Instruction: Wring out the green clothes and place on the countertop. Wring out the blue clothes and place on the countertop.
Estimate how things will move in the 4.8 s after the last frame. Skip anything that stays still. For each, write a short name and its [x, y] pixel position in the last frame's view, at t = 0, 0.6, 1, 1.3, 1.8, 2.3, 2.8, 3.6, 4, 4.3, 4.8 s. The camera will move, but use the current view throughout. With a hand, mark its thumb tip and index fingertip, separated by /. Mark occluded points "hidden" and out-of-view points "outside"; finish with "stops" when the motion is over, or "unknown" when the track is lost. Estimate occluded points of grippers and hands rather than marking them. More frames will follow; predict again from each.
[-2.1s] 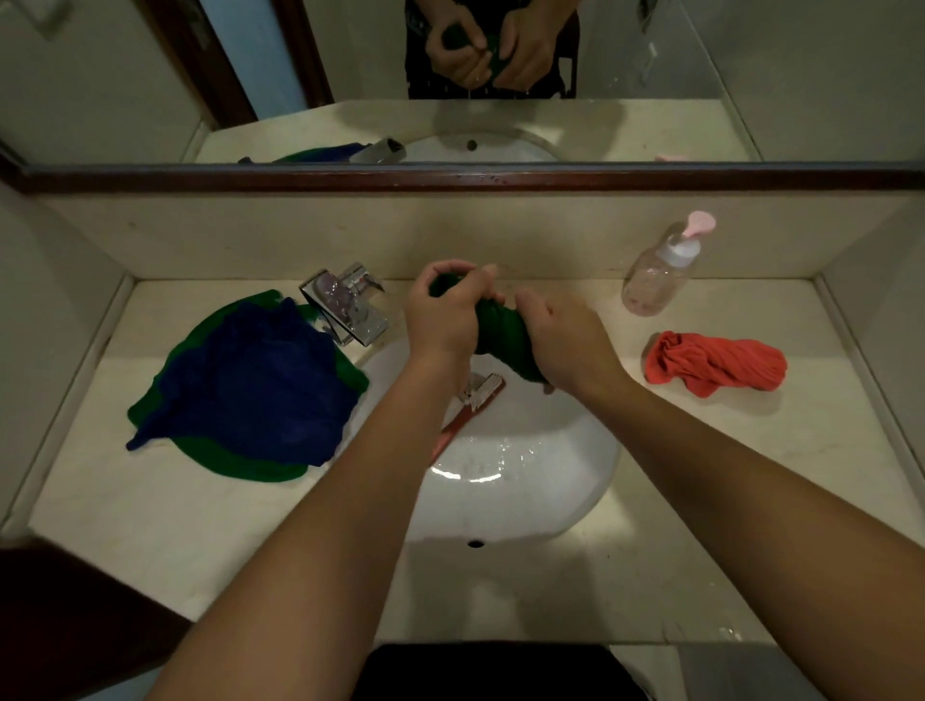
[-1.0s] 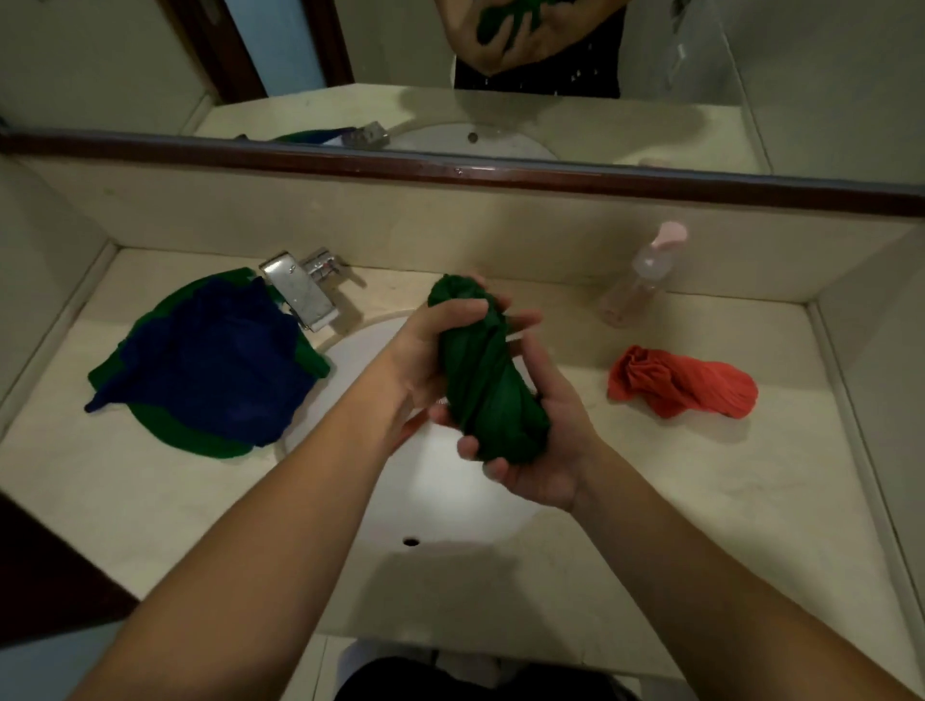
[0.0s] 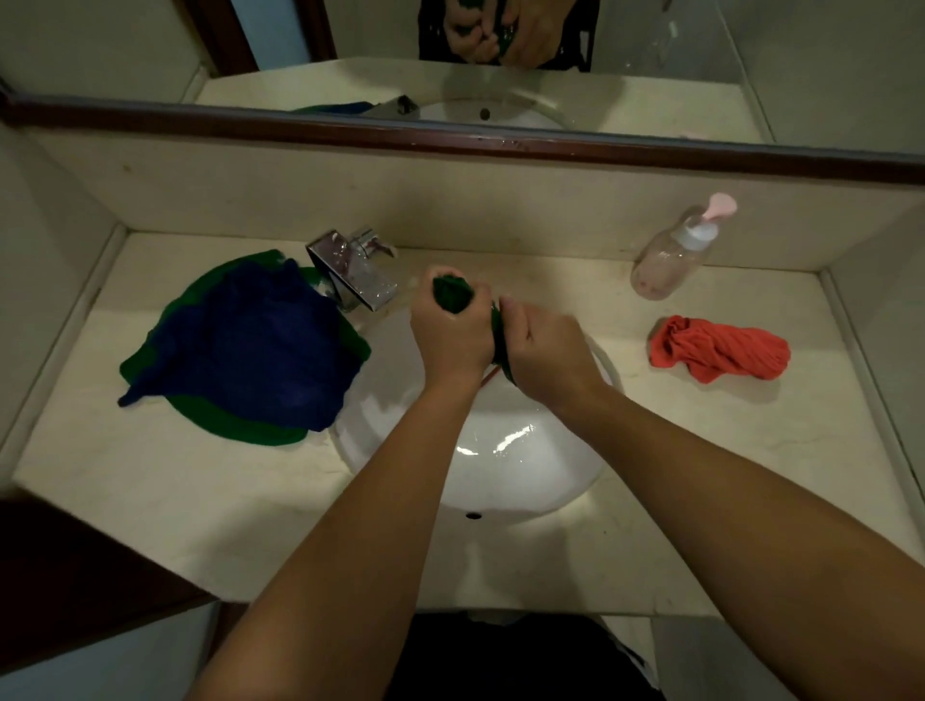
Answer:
twisted dark green garment: [496, 330] [525, 368] [625, 391] [682, 406] [683, 409] [730, 403] stops
dark blue garment: [253, 347] [253, 347] [253, 347] [253, 347] [253, 347] [253, 347] [253, 347] [268, 346] [292, 358] [293, 367] [290, 367]
left hand: [477, 289]/[466, 290] [490, 295]/[506, 314] [628, 323]/[658, 348] [716, 346]/[715, 362] [750, 370]/[693, 355] [590, 343]/[577, 352] [338, 372]/[331, 371] [268, 361]/[269, 371] [238, 319]/[225, 298] [234, 294]/[221, 285] [215, 298]/[214, 297]
right hand: [504, 298]/[498, 347] [572, 329]/[543, 362] [732, 360]/[704, 393] [797, 364]/[763, 387] [799, 366]/[799, 368] [627, 343]/[623, 337] [354, 358]/[360, 347] [311, 352]/[324, 355] [299, 337]/[308, 320] [272, 290]/[285, 274] [269, 299]/[279, 295]

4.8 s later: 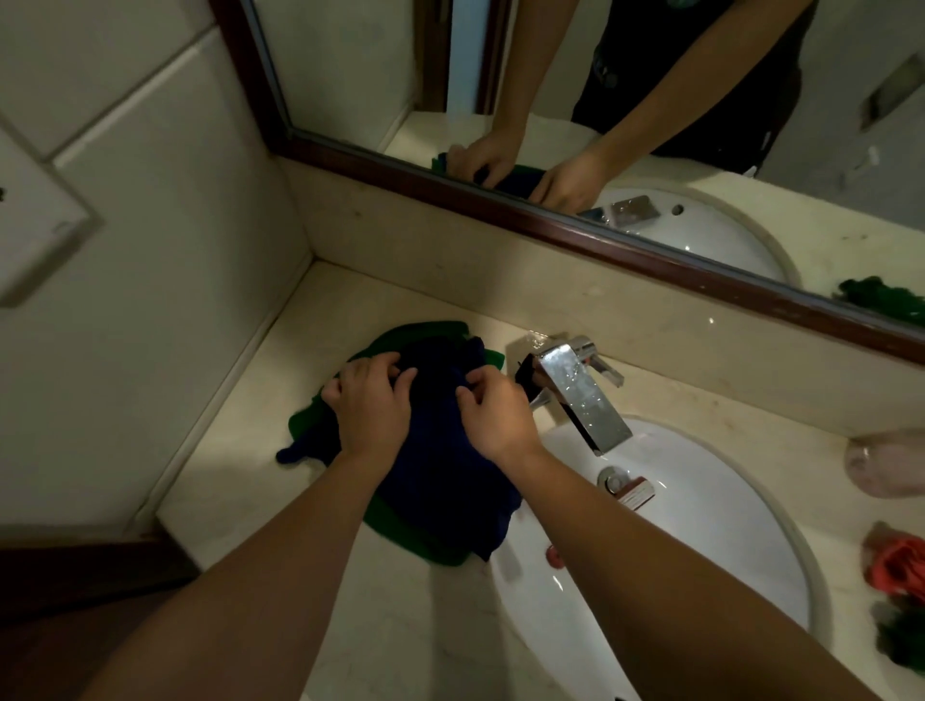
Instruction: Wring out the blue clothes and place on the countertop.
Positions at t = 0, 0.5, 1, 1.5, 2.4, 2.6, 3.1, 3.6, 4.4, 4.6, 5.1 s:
dark blue garment: [437, 441] [474, 460] [644, 494] [815, 556] [805, 534] [809, 533] [793, 512] [832, 534] [825, 467] [818, 463] [904, 514]
left hand: [406, 369]/[400, 364] [513, 369]/[522, 370] [770, 401]/[748, 433] outside/[924, 485] outside outside outside outside outside outside outside
right hand: [462, 386]/[467, 378] [523, 390]/[497, 375] [799, 434]/[783, 449] outside outside outside outside outside outside outside outside

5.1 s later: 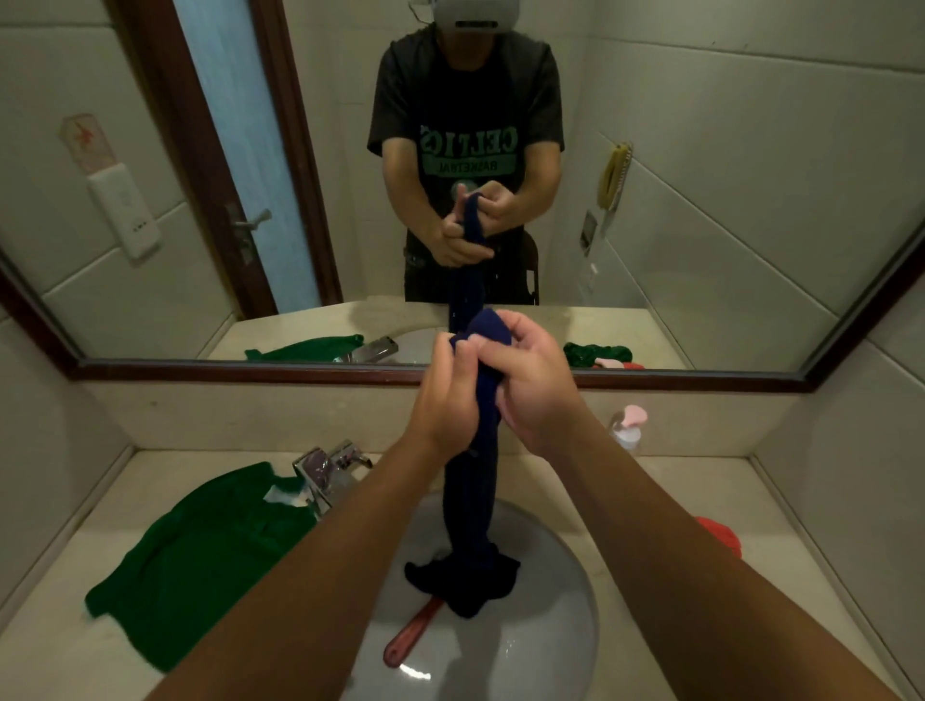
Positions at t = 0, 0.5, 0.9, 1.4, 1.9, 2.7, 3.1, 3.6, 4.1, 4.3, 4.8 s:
dark blue garment: [471, 470] [482, 451] [471, 474] [473, 485] [457, 483] [491, 510] [466, 464] [420, 543] [430, 526] [442, 496] [484, 479]
left hand: [464, 336]/[480, 360] [445, 270]/[473, 313] [475, 426]/[475, 439] [454, 409]/[459, 398] [418, 392]/[441, 438] [510, 389]/[495, 403] [461, 421]/[455, 423] [380, 490]/[382, 509] [406, 465]/[416, 475] [418, 417]/[433, 419] [498, 421]/[476, 414]
right hand: [470, 342]/[470, 327] [480, 404]/[470, 401] [479, 361]/[467, 370] [467, 465]/[471, 457] [446, 417]/[448, 415] [535, 401]/[528, 420] [495, 444]/[438, 466] [451, 491]/[480, 516] [434, 478]/[454, 457] [445, 466]/[457, 419] [501, 409]/[491, 408]

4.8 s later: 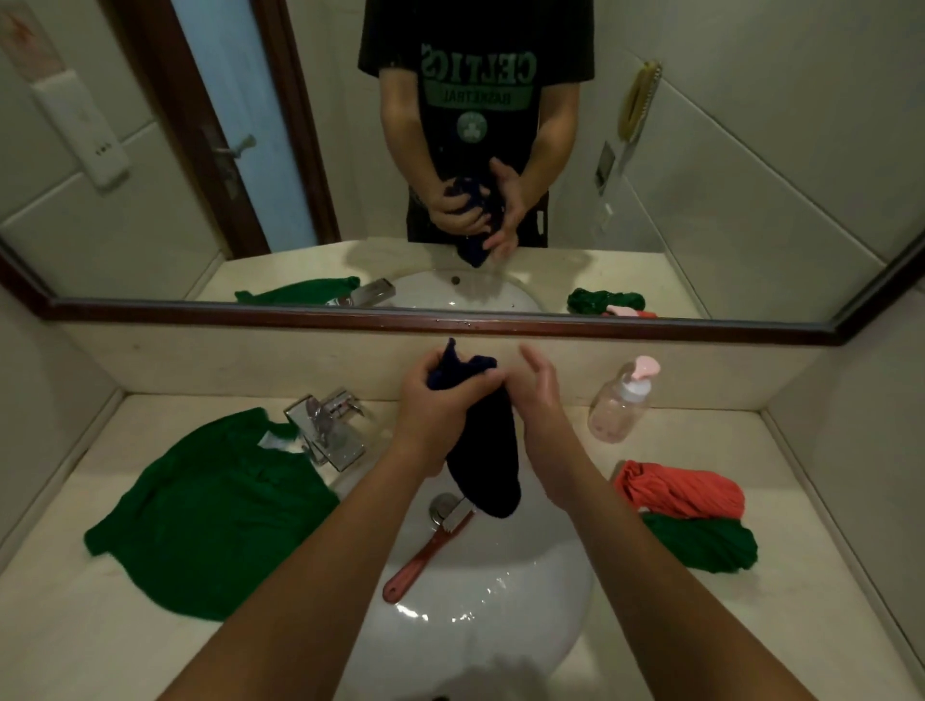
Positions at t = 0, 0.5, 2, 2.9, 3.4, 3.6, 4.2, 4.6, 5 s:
dark blue garment: [483, 437] [479, 430] [469, 464] [471, 470] [474, 480] [468, 472] [463, 482] [465, 498] [467, 479]
left hand: [499, 376]/[475, 367] [462, 387]/[480, 385] [465, 421]/[463, 420] [456, 423]/[438, 361] [469, 421]/[447, 425] [463, 418]/[448, 424] [455, 441]/[444, 443] [467, 415]/[458, 430] [454, 443]/[458, 394]
right hand: [503, 363]/[492, 361] [475, 474]/[461, 443] [453, 502]/[468, 485] [482, 483]/[444, 477] [493, 436]/[465, 481] [489, 429]/[474, 468] [470, 469]/[480, 479] [469, 468]/[448, 494] [473, 459]/[418, 484]

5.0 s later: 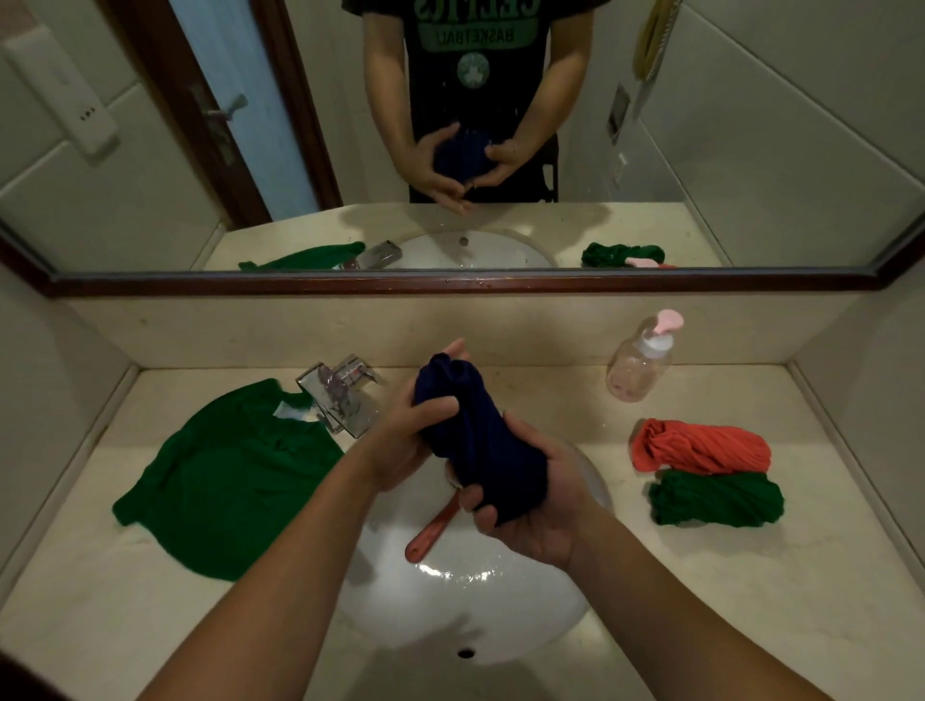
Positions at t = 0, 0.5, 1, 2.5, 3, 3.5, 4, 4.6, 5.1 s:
dark blue garment: [484, 441] [483, 445] [490, 440] [493, 436] [479, 441] [463, 467] [477, 460] [475, 455] [470, 452]
left hand: [469, 404]/[471, 354] [485, 399]/[465, 389] [482, 402]/[464, 396] [470, 403]/[457, 403] [490, 395]/[465, 395] [458, 399]/[470, 404] [484, 416]/[491, 381] [490, 400]/[456, 407] [482, 395]/[462, 406]
right hand: [490, 420]/[434, 447] [497, 409]/[473, 441] [503, 417]/[495, 457] [510, 392]/[509, 429] [505, 407]/[500, 432] [468, 427]/[461, 442] [483, 423]/[436, 444] [450, 485]/[457, 477] [454, 491]/[471, 466]

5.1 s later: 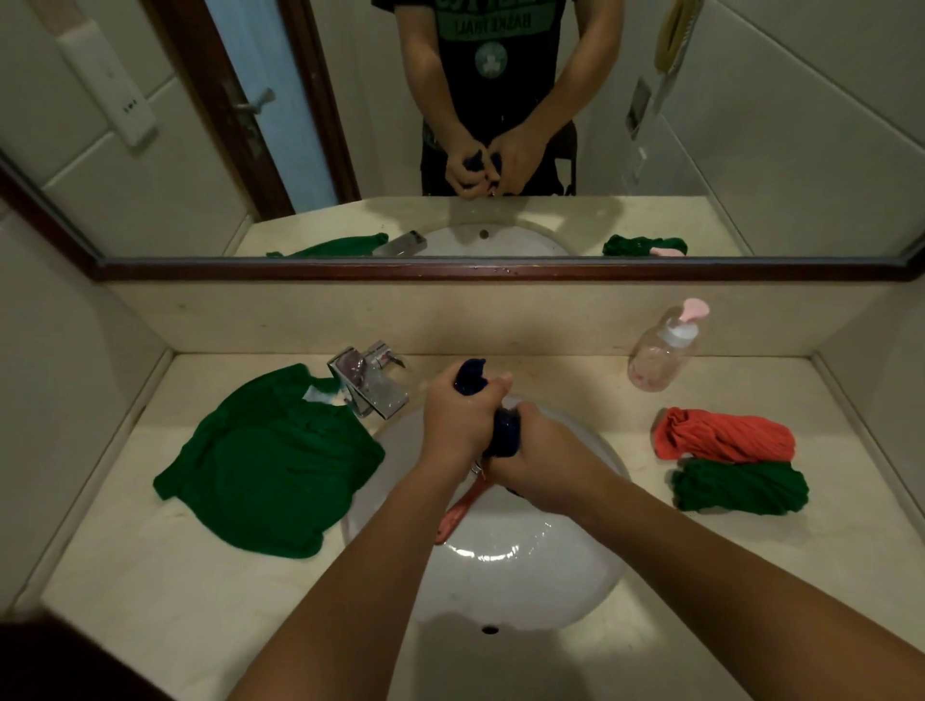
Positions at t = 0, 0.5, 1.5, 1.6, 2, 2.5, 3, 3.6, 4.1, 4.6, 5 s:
dark blue garment: [500, 429] [510, 455] [527, 452] [526, 451] [521, 435] [530, 417] [522, 436] [522, 432] [520, 411] [525, 401] [513, 404]
left hand: [513, 374]/[493, 384] [502, 384]/[506, 397] [527, 395]/[532, 385] [532, 397]/[534, 388] [526, 387]/[523, 374] [510, 371]/[526, 356] [509, 374]/[511, 386] [523, 385]/[510, 380] [525, 358]/[520, 374] [512, 351]/[515, 368] [515, 365]/[513, 375]
right hand: [485, 466]/[501, 443] [497, 406]/[482, 461] [515, 406]/[482, 464] [518, 401]/[482, 455] [542, 394]/[528, 441] [540, 384]/[537, 405] [516, 389]/[501, 416] [520, 391]/[504, 424] [533, 371]/[525, 414] [538, 371]/[537, 397] [533, 380]/[530, 404]

